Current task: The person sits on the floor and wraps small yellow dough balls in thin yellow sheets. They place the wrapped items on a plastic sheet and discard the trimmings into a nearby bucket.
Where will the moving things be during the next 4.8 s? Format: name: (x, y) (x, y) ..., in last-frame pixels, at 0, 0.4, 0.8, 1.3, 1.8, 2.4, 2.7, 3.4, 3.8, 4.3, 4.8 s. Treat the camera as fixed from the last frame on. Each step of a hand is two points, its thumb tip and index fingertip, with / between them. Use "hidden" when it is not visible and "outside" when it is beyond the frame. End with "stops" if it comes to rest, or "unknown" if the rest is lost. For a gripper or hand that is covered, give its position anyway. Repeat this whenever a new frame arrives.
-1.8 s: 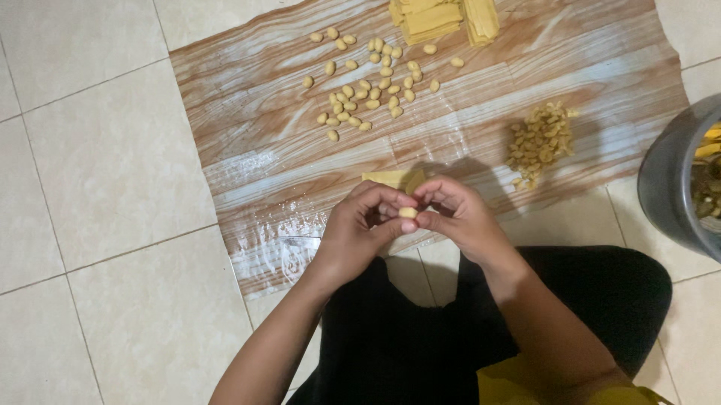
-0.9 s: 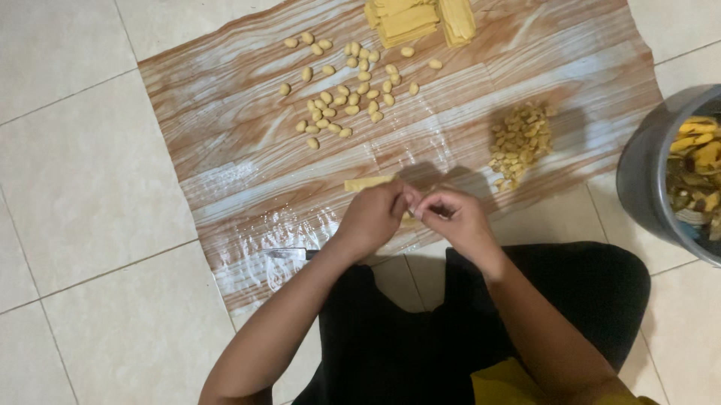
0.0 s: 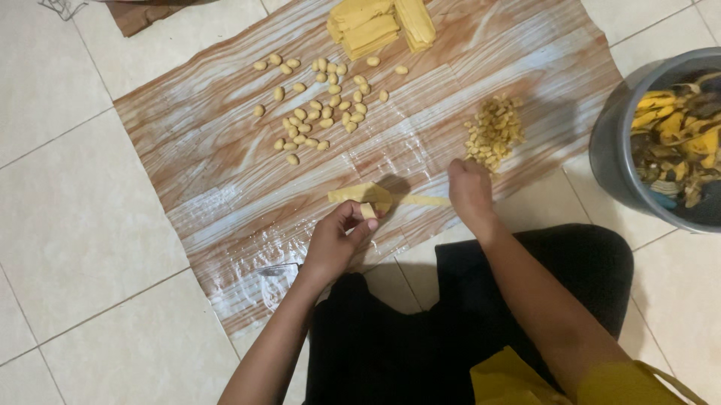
yellow dough strip: (377, 196) (345, 202) (331, 206) (332, 206) (332, 206) (332, 206) (351, 205) (335, 200) (331, 202) (323, 205) (323, 205)
wrapped yellow dough ball: hidden (349, 201) (357, 211) (366, 224) (362, 218) hidden hidden hidden hidden hidden hidden
wrapped yellow dough ball: hidden hidden hidden hidden hidden hidden hidden (375, 212) (348, 209) (347, 226) (359, 218)
left hand: (377, 223)/(375, 219) (365, 213)/(353, 202) (364, 216)/(364, 206) (362, 225)/(357, 221) (353, 214)/(344, 192) (369, 218)/(370, 210) (382, 228)/(382, 223) (379, 223)/(372, 211) (362, 219)/(353, 199) (346, 214)/(342, 206) (353, 216)/(351, 197)
right hand: (449, 175)/(451, 172) (375, 206)/(375, 198) (364, 218)/(359, 193) (367, 225)/(366, 217) (368, 226)/(361, 206) (376, 223)/(378, 219) (424, 201)/(425, 186) (384, 204)/(384, 196) (358, 217)/(363, 191) (362, 229)/(354, 210) (369, 224)/(356, 194)

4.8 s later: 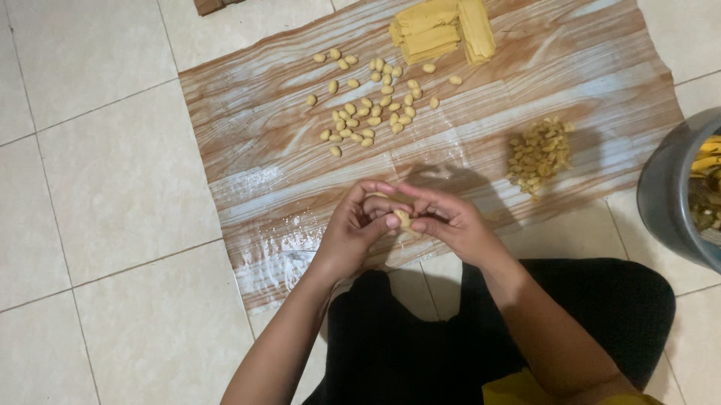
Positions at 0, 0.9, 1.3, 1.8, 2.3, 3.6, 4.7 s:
yellow dough strip: (381, 196) (411, 207) (409, 195) (409, 195) (409, 195) (409, 195) (429, 202)
wrapped yellow dough ball: hidden hidden hidden (417, 209) (407, 214) (408, 225) hidden
left hand: (398, 216)/(399, 198) (402, 181)/(417, 157) (433, 231)/(441, 229) (425, 220)/(414, 203) (407, 221)/(407, 208) (408, 215)/(405, 204) (367, 231)/(355, 212)
right hand: (411, 227)/(402, 196) (418, 205)/(417, 199) (514, 129)/(525, 122) (422, 192)/(420, 184) (409, 223)/(409, 186) (417, 235)/(411, 211) (446, 220)/(448, 217)

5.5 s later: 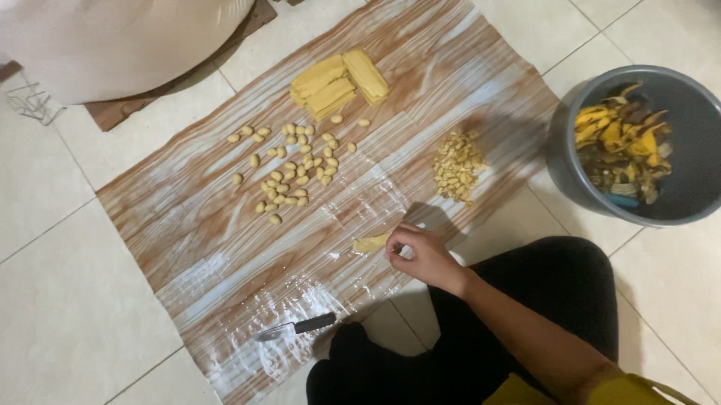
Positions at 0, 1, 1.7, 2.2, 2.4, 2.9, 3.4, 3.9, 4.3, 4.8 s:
yellow dough strip: (372, 243) (390, 246) (373, 254) (373, 254) (373, 254) (373, 254) (392, 252) (379, 256) (401, 240) hidden
wrapped yellow dough ball: hidden hidden hidden hidden hidden hidden hidden hidden (363, 259) (348, 240)
left hand: (329, 300)/(309, 279) (361, 265)/(353, 256) (344, 263)/(347, 250) (350, 270)/(345, 263) (352, 271)/(352, 254) (348, 259)/(341, 244) (371, 256)/(365, 251) (383, 282)/(381, 274) (367, 268)/(365, 266) (357, 249)/(340, 232)
right hand: (386, 258)/(388, 253) (420, 223)/(420, 221) (355, 268)/(341, 240) (362, 263)/(357, 256) (362, 263)/(356, 246) (361, 274)/(351, 251) (375, 262)/(377, 255) (393, 248)/(389, 239) (448, 207)/(440, 203) (372, 246)/(369, 238)

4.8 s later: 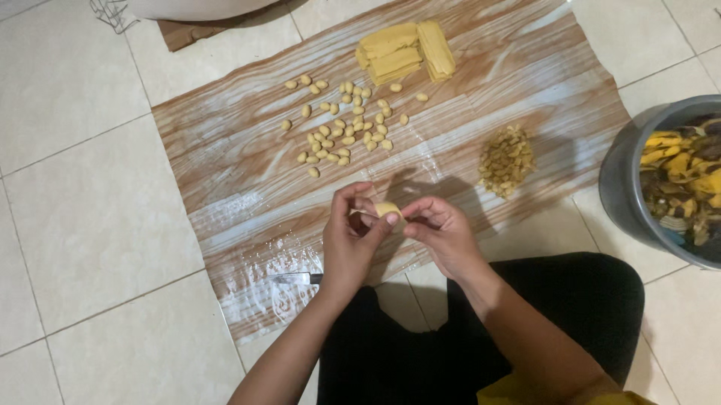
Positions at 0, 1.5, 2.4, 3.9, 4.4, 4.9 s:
yellow dough strip: hidden hidden (425, 229) hidden hidden (370, 258)
wrapped yellow dough ball: (388, 210) (405, 234) hidden hidden hidden hidden
left hand: (398, 221)/(384, 200) (399, 227)/(392, 212) (402, 233)/(402, 230) (383, 221)/(392, 217) (386, 231)/(381, 224) (386, 232)/(381, 206)
right hand: (409, 223)/(408, 214) (408, 244)/(406, 223) (438, 186)/(435, 181) (390, 234)/(384, 211) (392, 239)/(392, 229) (394, 240)/(383, 216)

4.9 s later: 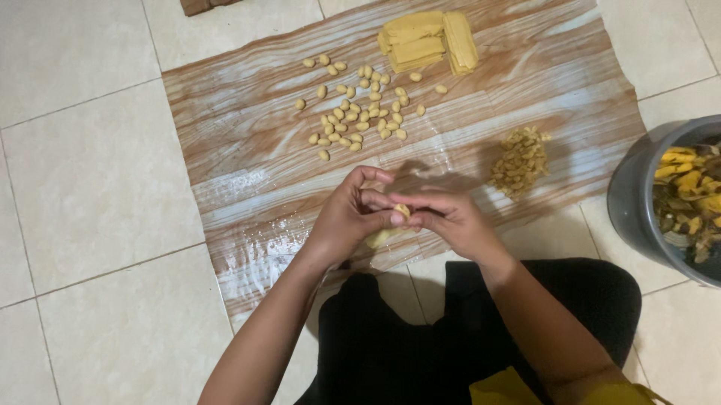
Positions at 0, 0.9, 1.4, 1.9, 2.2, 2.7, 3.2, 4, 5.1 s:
yellow dough strip: (381, 237) hidden hidden (409, 212) (407, 216) (386, 208) (413, 217) (407, 223) hidden
left hand: (400, 212)/(396, 186) (402, 206)/(402, 183) (403, 209)/(400, 202) (391, 188)/(399, 172) (403, 226)/(399, 216) (376, 199)/(381, 199) (420, 235)/(403, 221) (411, 238)/(412, 214) (407, 230)/(404, 206)
right hand: (407, 221)/(397, 196) (411, 218)/(404, 187) (407, 222)/(406, 208) (406, 216)/(409, 213) (434, 188)/(431, 178) (480, 158)/(482, 157) (416, 203)/(419, 195) (412, 232)/(422, 207) (414, 246)/(408, 213)

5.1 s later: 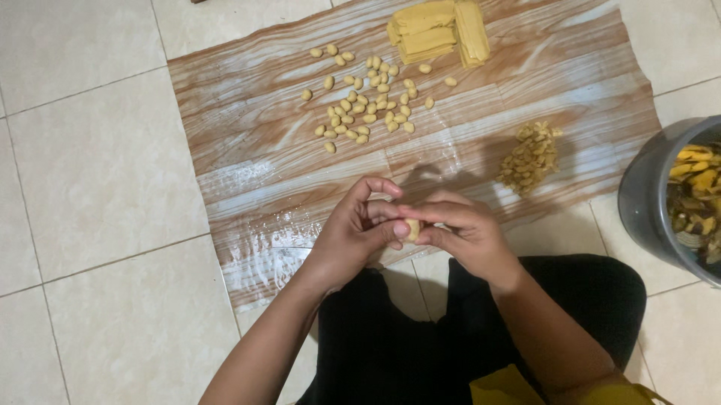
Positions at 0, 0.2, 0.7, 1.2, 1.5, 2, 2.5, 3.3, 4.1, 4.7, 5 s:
small black-handled knife: (299, 252) (299, 252) (299, 252) (299, 252) (299, 252) (299, 252) (299, 252) (299, 252) (299, 252) (321, 249) (320, 247)
wrapped yellow dough ball: (411, 231) (411, 229) (407, 225) (395, 214) (392, 179) (404, 198) (408, 217) (411, 211) (413, 140) stops
left hand: (407, 225)/(405, 200) (409, 224)/(402, 211) (412, 233)/(413, 219) (401, 212)/(400, 209) (389, 177)/(395, 169) (408, 199)/(414, 191) (406, 203)/(403, 191) (409, 211)/(415, 198) (354, 229)/(358, 215) (321, 261)/(327, 255) (343, 268)/(333, 254)
right hand: (414, 241)/(409, 208) (408, 246)/(411, 218) (416, 231)/(419, 217) (413, 234)/(416, 229) (425, 220)/(424, 214) (412, 206)/(423, 179) (408, 228)/(413, 202) (418, 224)/(425, 214) (404, 198)/(404, 187) (481, 90)/(484, 90) (485, 35)/(494, 33)

